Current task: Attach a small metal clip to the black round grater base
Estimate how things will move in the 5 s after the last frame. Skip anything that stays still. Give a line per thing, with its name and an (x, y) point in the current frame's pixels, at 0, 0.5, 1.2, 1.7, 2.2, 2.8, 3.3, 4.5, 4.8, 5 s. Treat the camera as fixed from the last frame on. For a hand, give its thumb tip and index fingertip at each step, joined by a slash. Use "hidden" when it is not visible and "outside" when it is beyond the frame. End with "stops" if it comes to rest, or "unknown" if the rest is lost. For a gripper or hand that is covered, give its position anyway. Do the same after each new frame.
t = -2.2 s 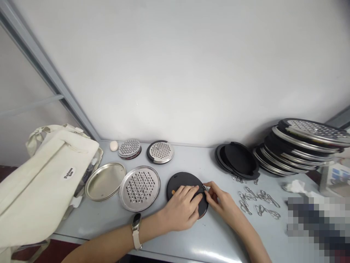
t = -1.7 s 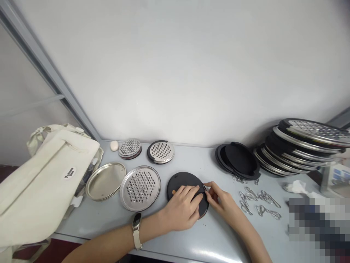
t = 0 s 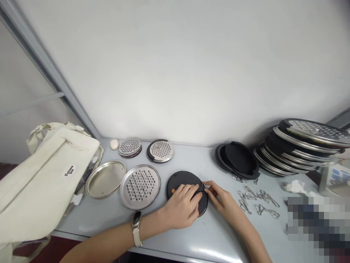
small metal clip: (204, 186) (204, 186) (206, 187) (206, 186) (205, 186) (209, 186) (208, 184) (210, 189) stops
right hand: (207, 190)/(203, 186) (207, 189)/(203, 186) (207, 189)/(204, 187) (209, 187)/(206, 190) (209, 188)/(201, 183) (210, 188)/(203, 181) (211, 187)/(207, 187) stops

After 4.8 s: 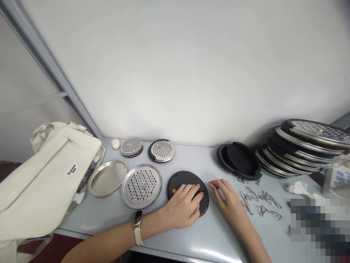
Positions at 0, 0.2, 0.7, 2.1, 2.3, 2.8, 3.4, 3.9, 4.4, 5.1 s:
right hand: (212, 185)/(210, 187) (211, 186)/(209, 189) (210, 188)/(208, 187) (207, 184)/(204, 184) stops

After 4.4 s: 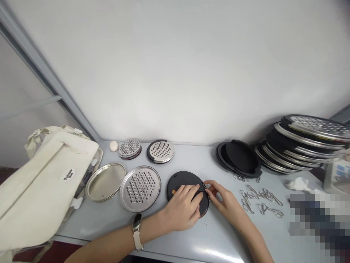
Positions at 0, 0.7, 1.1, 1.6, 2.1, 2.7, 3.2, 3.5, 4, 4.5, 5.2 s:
right hand: (208, 190)/(203, 185) (208, 189)/(203, 185) (208, 189)/(203, 185) (207, 190)/(202, 185) (208, 190)/(203, 186) (210, 187)/(208, 180) (213, 186)/(211, 188) (210, 187)/(208, 188) (211, 185)/(208, 184) (209, 187)/(206, 187) (209, 188)/(203, 185)

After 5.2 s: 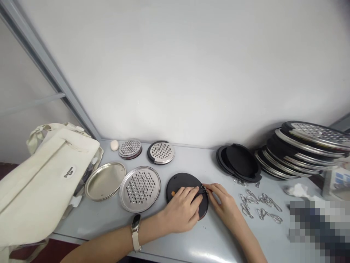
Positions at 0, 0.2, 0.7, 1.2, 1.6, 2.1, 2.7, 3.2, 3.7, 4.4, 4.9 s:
small metal clip: (203, 187) (203, 188) (206, 190) (205, 188) (205, 187) (206, 188) (207, 187) (209, 190) (209, 188) (211, 192) (209, 193)
right hand: (209, 191)/(203, 187) (208, 192)/(202, 186) (208, 192)/(200, 186) (209, 191)/(201, 184) (209, 192)/(202, 186) (209, 191)/(203, 188) (211, 190)/(206, 185) (210, 189)/(207, 190) (211, 190)/(207, 188) (212, 188)/(210, 188) (210, 193)/(207, 192)

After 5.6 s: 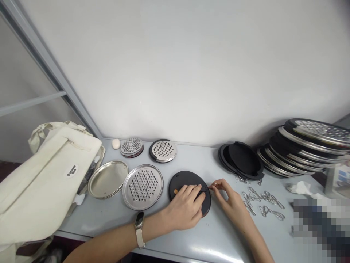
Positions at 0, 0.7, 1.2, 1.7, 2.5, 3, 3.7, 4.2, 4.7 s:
right hand: (213, 187)/(213, 187) (211, 187)/(207, 186) stops

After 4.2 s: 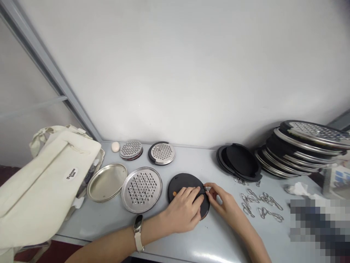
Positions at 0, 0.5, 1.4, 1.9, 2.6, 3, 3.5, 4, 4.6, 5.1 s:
small metal clip: (208, 189) (208, 189) (207, 188) (209, 187) (217, 192) (210, 188) (208, 189) (210, 187) (206, 186) (206, 188)
right hand: (208, 191)/(204, 187) (208, 192)/(204, 187) (209, 191)/(205, 187) (211, 189)/(207, 184) (218, 186)/(216, 186) (210, 188)/(210, 189) (210, 189)/(207, 192) (212, 189)/(207, 186) (210, 190)/(204, 186) (208, 191)/(202, 184)

